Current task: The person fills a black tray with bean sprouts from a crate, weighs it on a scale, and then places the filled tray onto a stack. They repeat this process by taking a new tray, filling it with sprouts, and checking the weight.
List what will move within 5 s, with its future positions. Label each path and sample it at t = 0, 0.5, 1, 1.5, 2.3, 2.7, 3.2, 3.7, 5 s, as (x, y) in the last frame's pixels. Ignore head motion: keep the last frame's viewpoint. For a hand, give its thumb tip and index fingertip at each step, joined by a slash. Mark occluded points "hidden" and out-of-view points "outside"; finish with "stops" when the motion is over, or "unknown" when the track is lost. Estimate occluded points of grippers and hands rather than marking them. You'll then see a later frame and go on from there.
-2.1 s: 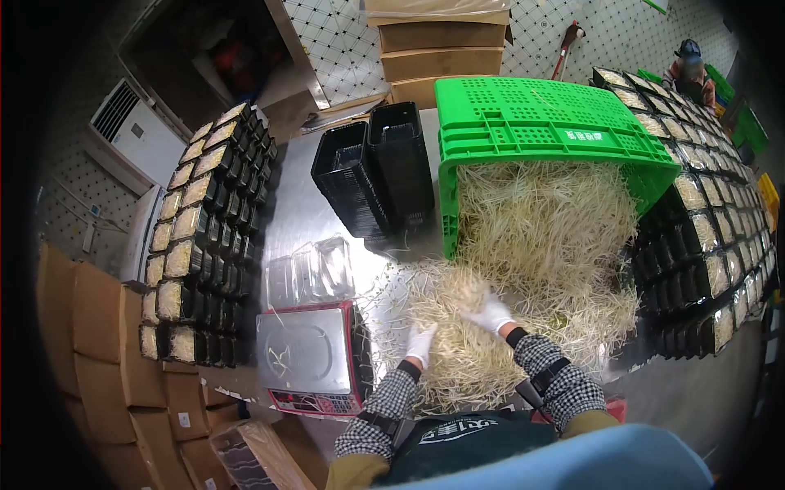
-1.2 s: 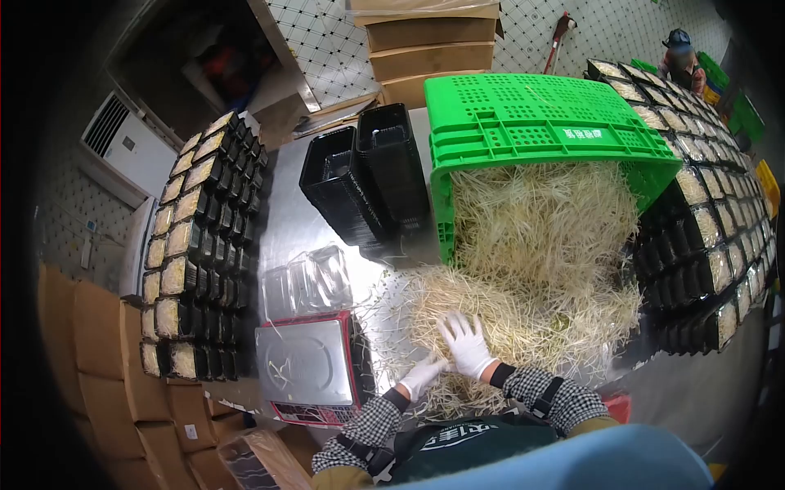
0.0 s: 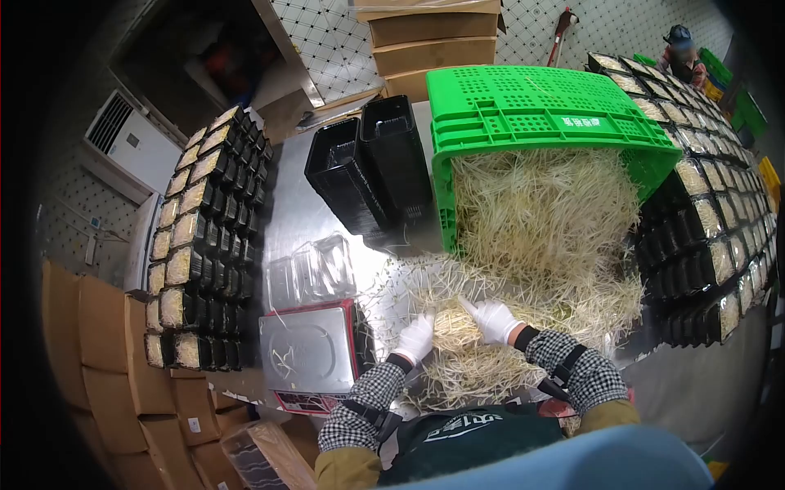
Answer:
black plastic tray: (334, 147) (334, 147) (334, 147) (334, 147) (334, 147) (334, 147) (334, 147) (330, 143) (312, 330)
bunch of bean sprouts: (455, 327) (484, 333) (441, 343) (454, 339) (426, 335) (426, 339) (426, 336) (427, 326) (461, 312)
left hand: (427, 334)/(430, 311) (435, 363)/(436, 335) (440, 353)/(419, 304) (428, 354)/(429, 332) (416, 384)/(402, 365) (430, 368)/(428, 364) (336, 233)/(332, 217) (324, 169)/(330, 162) (286, 344)/(275, 328)
right hand: (484, 337)/(464, 297) (539, 319)/(529, 304) (461, 356)/(437, 312) (482, 326)/(477, 318) (435, 336)/(427, 289) (432, 376)/(412, 325) (432, 361)/(422, 307) (439, 347)/(442, 298) (465, 323)/(467, 303)

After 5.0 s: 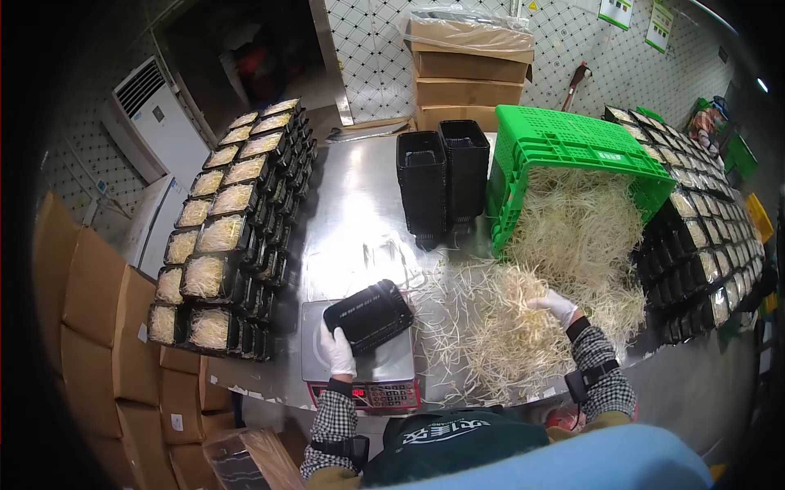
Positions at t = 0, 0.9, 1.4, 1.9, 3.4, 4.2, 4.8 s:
black plastic tray: (368, 317) (364, 337) (369, 341) (370, 341) stops
bunch of bean sprouts: (520, 298) (372, 335) (366, 339) (368, 337) (384, 337) stops
left hand: (340, 329)/(329, 312) (346, 345)/(317, 319) (371, 361)/(331, 313) (371, 355)/(331, 312) (386, 357)/(367, 314) (385, 360)/(374, 316) (386, 353)/(374, 314)
right hand: (527, 304)/(521, 292) (354, 346)/(335, 321) (358, 351)/(343, 327) (376, 328)/(371, 313) (439, 319)/(434, 314) (409, 359)/(404, 327) (443, 332)/(431, 303)

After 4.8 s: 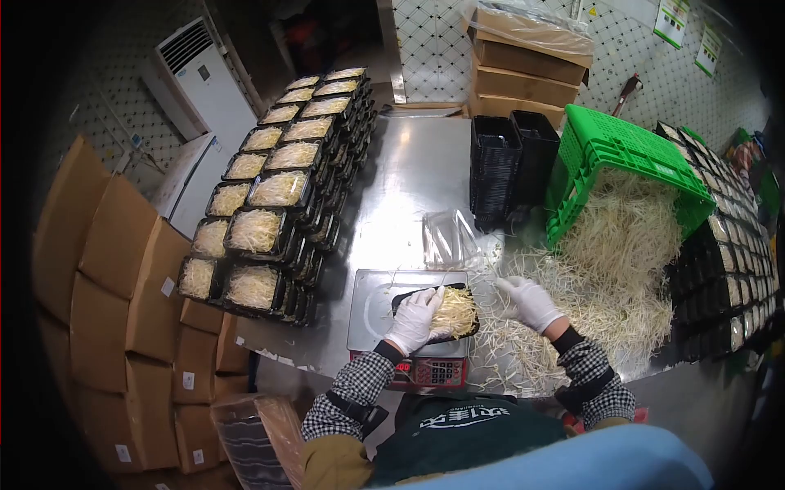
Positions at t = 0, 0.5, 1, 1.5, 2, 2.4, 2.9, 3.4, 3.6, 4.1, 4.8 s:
bunch of bean sprouts: (446, 312) (445, 312) (432, 316) (437, 321) (434, 320) (439, 318) (443, 314) (444, 313) (444, 313) (430, 315) (434, 319)
left hand: (446, 327)/(440, 287) (438, 329)/(435, 288) (422, 339)/(422, 291) (403, 343)/(408, 301) (413, 343)/(408, 285) (419, 346)/(422, 297) (418, 339)/(424, 299) (450, 333)/(441, 291) (445, 334)/(438, 293) (420, 339)/(399, 283) (434, 327)/(425, 301)
right hand: (505, 312)/(499, 282) (528, 301)/(522, 293) (445, 333)/(440, 285) (468, 337)/(458, 292) (451, 338)/(444, 285) (447, 352)/(425, 326) (492, 313)/(489, 305) (476, 317)/(467, 301) (522, 303)/(516, 290) (452, 331)/(442, 279) (441, 323)/(441, 297)

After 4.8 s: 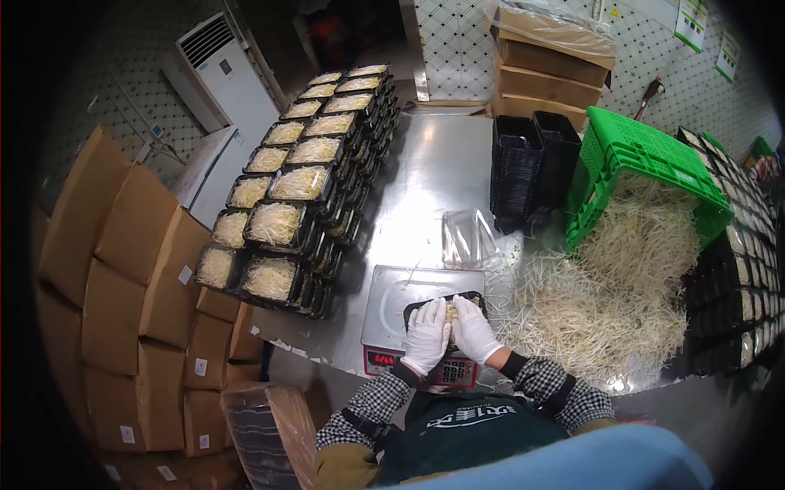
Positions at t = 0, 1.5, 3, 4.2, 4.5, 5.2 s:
black plastic tray: (446, 321) (446, 339) (446, 328) (439, 324) (428, 327) (262, 269)
bunch of bean sprouts: (449, 317) (446, 339) (446, 328) (435, 326) (425, 328) (261, 267)
clear plastic lid: hidden (382, 229) (446, 327) (436, 323) (425, 326) (260, 267)
left hand: (448, 326)/(441, 299) (374, 230)/(372, 230) (408, 312)/(410, 311) (445, 343)/(460, 347) (428, 343)/(439, 344) (240, 287)/(258, 290)
right hand: (455, 323)/(457, 296) (545, 326)/(549, 311) (466, 297)/(465, 296) (405, 307)/(408, 281) (414, 300)/(414, 276) (496, 318)/(497, 301)

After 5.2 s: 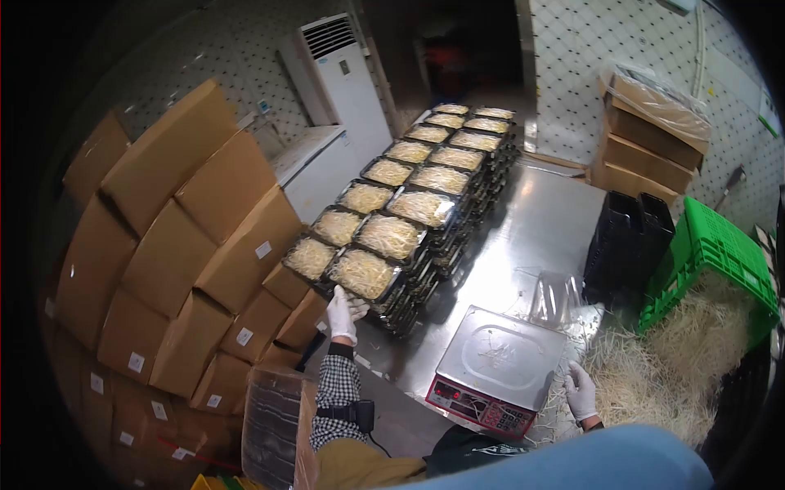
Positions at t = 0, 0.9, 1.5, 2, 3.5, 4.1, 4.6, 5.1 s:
bunch of bean sprouts: hidden (627, 415) (622, 388) (638, 368) (605, 388) (618, 385) (594, 392) (628, 402)
left hand: (336, 285)/(352, 294) (602, 429)/(625, 389) (603, 382)/(611, 368) (622, 368)/(625, 352) (586, 394)/(598, 367) (595, 368)/(593, 350) (577, 409)/(582, 371) (592, 406)/(596, 398)
right hand: (567, 380)/(572, 364) (632, 439)/(646, 412) (641, 391)/(641, 371) (652, 374)/(652, 350) (617, 393)/(619, 367) (643, 389)/(640, 368) (607, 404)/(609, 368) (657, 398)/(655, 386)

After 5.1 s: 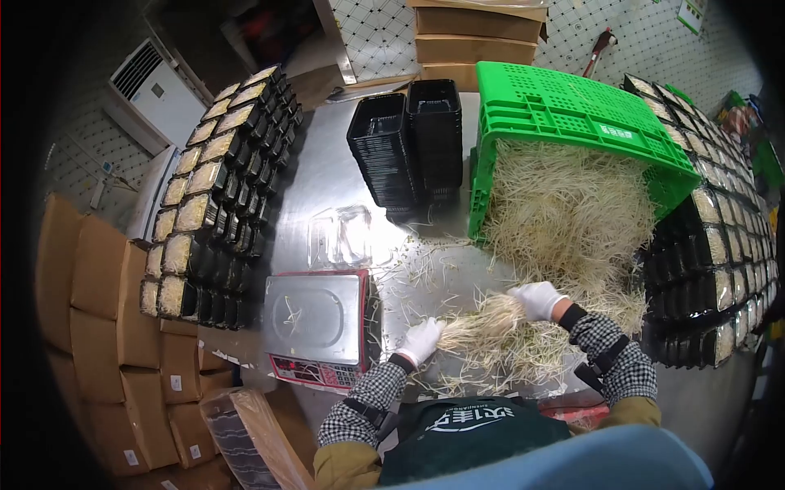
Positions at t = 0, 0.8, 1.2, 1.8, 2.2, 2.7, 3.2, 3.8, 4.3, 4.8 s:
black plastic tray: (378, 119) (378, 119) (378, 119) (363, 98) (324, 282) (323, 317) (323, 331) (326, 331) (331, 329) (318, 332)
bunch of bean sprouts: (481, 323) (428, 320) (436, 313) (501, 310) (497, 306) (390, 298) (323, 333) (333, 329) (342, 328) (316, 331)
left hand: (436, 337)/(440, 327) (435, 344)/(433, 336) (387, 237)/(384, 218) (354, 139)/(360, 133) (296, 311)/(300, 309) (297, 324)/(282, 301) (304, 348)/(291, 318) (326, 347)/(309, 307) (333, 336)/(329, 307) (311, 351)/(285, 298)
right hand: (520, 312)/(513, 298) (436, 350)/(427, 297) (445, 329)/(445, 292) (506, 315)/(502, 309) (499, 314)/(494, 303) (404, 320)/(381, 289) (325, 335)/(305, 316) (361, 329)/(350, 299) (379, 321)/(383, 318) (338, 340)/(328, 314)

